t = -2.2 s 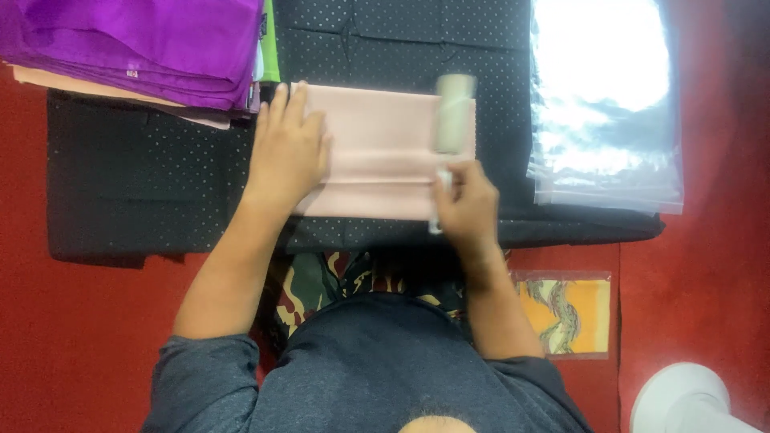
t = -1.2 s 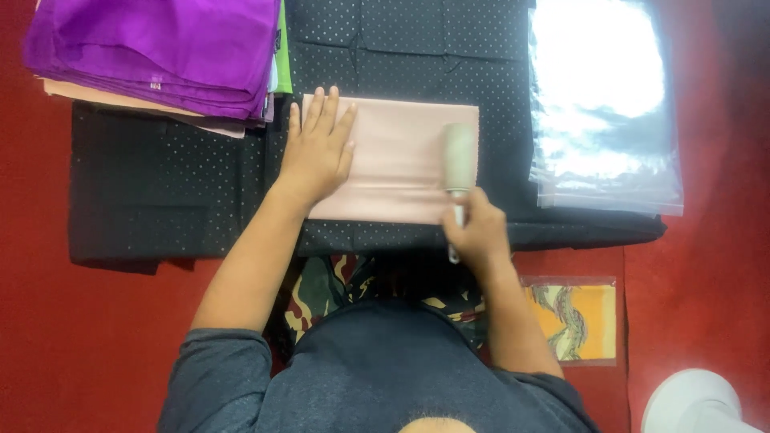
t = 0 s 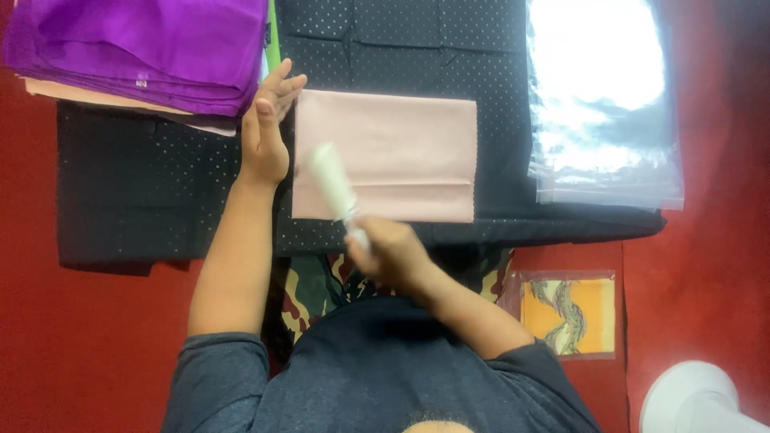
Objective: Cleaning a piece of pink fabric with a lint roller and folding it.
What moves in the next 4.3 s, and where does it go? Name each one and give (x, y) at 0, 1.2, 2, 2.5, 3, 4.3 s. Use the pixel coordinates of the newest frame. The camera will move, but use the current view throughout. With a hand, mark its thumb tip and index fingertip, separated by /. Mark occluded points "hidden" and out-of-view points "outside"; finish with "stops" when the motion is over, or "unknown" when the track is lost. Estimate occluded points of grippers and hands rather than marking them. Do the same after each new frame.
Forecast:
lint roller with white handle: (340, 201) (433, 198) (362, 210) (409, 198) (343, 157) (522, 124)
left hand: (261, 102)/(287, 66) (343, 139)/(337, 99) (308, 108)/(311, 83) (310, 109)/(319, 88) (257, 94)/(283, 67) (350, 142)/(330, 94)
right hand: (352, 240)/(353, 228) (432, 230)/(435, 230) (368, 248)/(373, 245) (402, 234)/(408, 232) (343, 196)/(349, 188) (507, 155)/(518, 148)

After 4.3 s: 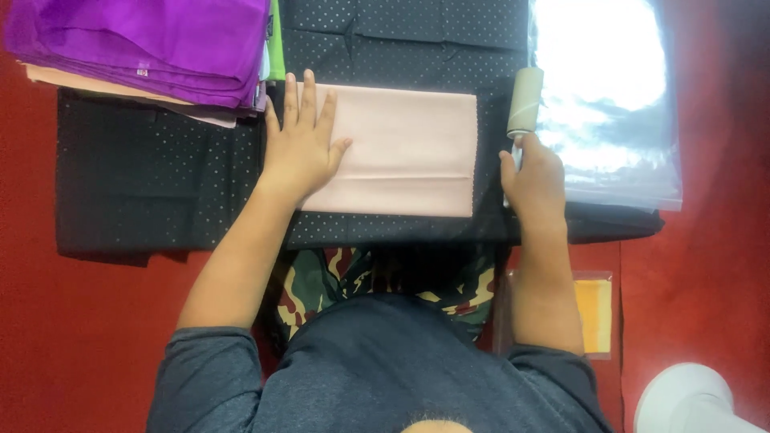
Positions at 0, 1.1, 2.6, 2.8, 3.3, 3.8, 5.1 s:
pink folded fabric: (384, 150) (381, 156) (402, 131) stops
lint roller with white handle: (521, 121) (517, 123) (517, 123) (517, 123) (516, 121) (432, 133) (392, 45)
left hand: (349, 137)/(330, 89) (334, 123)/(332, 112) (333, 62)/(359, 59) (393, 107)/(398, 83) (378, 123)/(365, 75) (428, 234)/(452, 192) (428, 210)/(442, 194)
right hand: (506, 153)/(517, 146) (453, 128)/(443, 116) (349, 232)/(357, 204) (338, 240)/(337, 184) (501, 150)/(517, 151) (455, 147)/(456, 136) (417, 60)/(414, 53)

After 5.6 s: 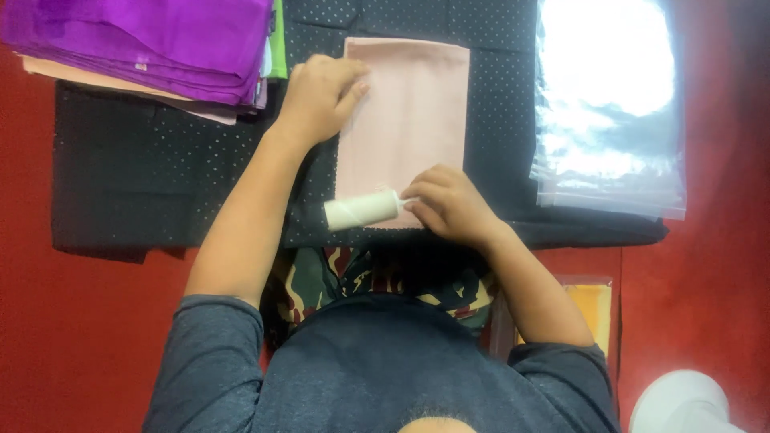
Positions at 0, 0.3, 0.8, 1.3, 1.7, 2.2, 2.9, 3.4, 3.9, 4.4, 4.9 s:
lint roller with white handle: (383, 206) (428, 143) (437, 160) (446, 194) (424, 137) (402, 145) (388, 210) (474, 124) (458, 60) (406, 131) (420, 41)
left hand: (361, 85)/(366, 71) (361, 102)/(362, 79) (349, 96)/(363, 85) (350, 96)/(354, 73) (349, 94)/(351, 66) (348, 94)/(356, 66) (350, 91)/(353, 67) (447, 235)/(459, 210) (433, 254)/(460, 222) (428, 247)/(458, 211) (432, 236)/(454, 205)
right hand: (406, 204)/(403, 199) (447, 156)/(446, 147) (459, 172)/(458, 165) (466, 202)/(461, 194) (445, 154)/(447, 145) (428, 158)/(425, 149) (411, 214)/(405, 205) (484, 147)/(491, 139) (473, 77)/(474, 73) (430, 132)/(425, 131) (443, 65)/(439, 58)

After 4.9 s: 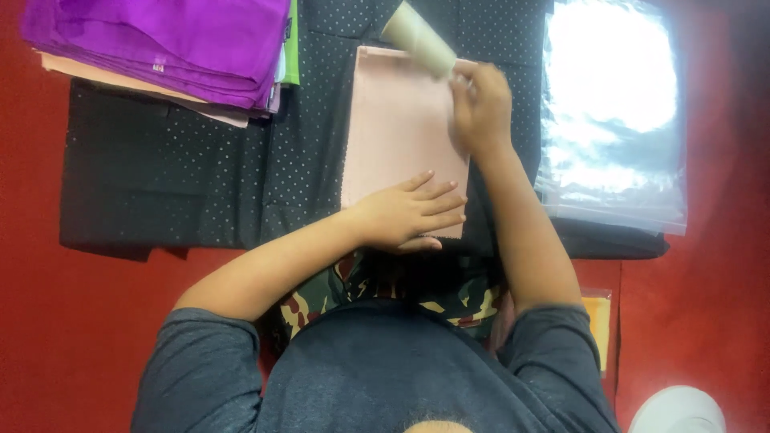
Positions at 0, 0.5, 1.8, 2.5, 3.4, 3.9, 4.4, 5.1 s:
lint roller with white handle: (436, 55) (407, 62) (414, 119) (423, 106) (457, 113) (440, 147) (444, 180) (434, 221)
left hand: (439, 246)/(462, 216) (437, 254)/(462, 220) (387, 97)/(386, 57) (404, 84)/(397, 54) (411, 114)/(396, 76) (405, 138)/(399, 96) (411, 192)/(406, 149) (411, 190)/(406, 150)
right hand: (457, 79)/(453, 72) (427, 71)/(423, 66) (422, 153)/(424, 136) (419, 138)/(422, 133) (448, 150)/(451, 141) (438, 181)/(441, 177) (437, 211)/(444, 200) (431, 253)/(435, 243)

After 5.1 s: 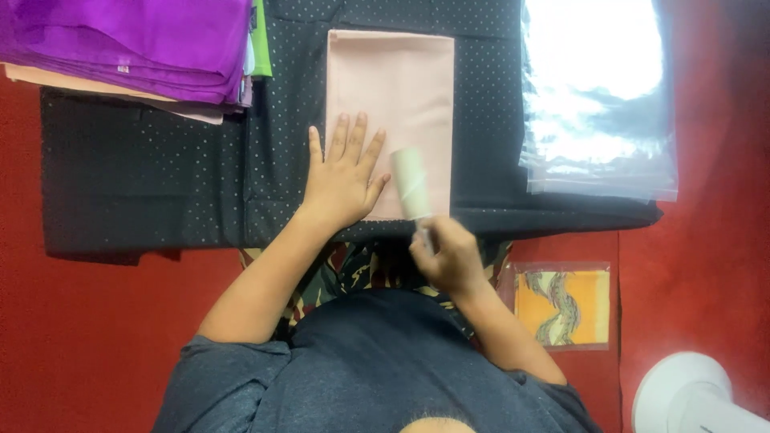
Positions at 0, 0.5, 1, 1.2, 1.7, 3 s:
lint roller with white handle: (416, 204) (463, 136) (476, 87) stops
left hand: (389, 175)/(382, 135) (389, 179)/(381, 136) (390, 181)/(384, 140) (406, 221)/(414, 183) (424, 231)/(412, 206) (384, 154)/(375, 119)
right hand: (416, 237)/(419, 227) (453, 169)/(461, 162) (455, 123)/(462, 108) (381, 130)/(378, 94) (342, 101)/(347, 49) (387, 152)/(401, 113)

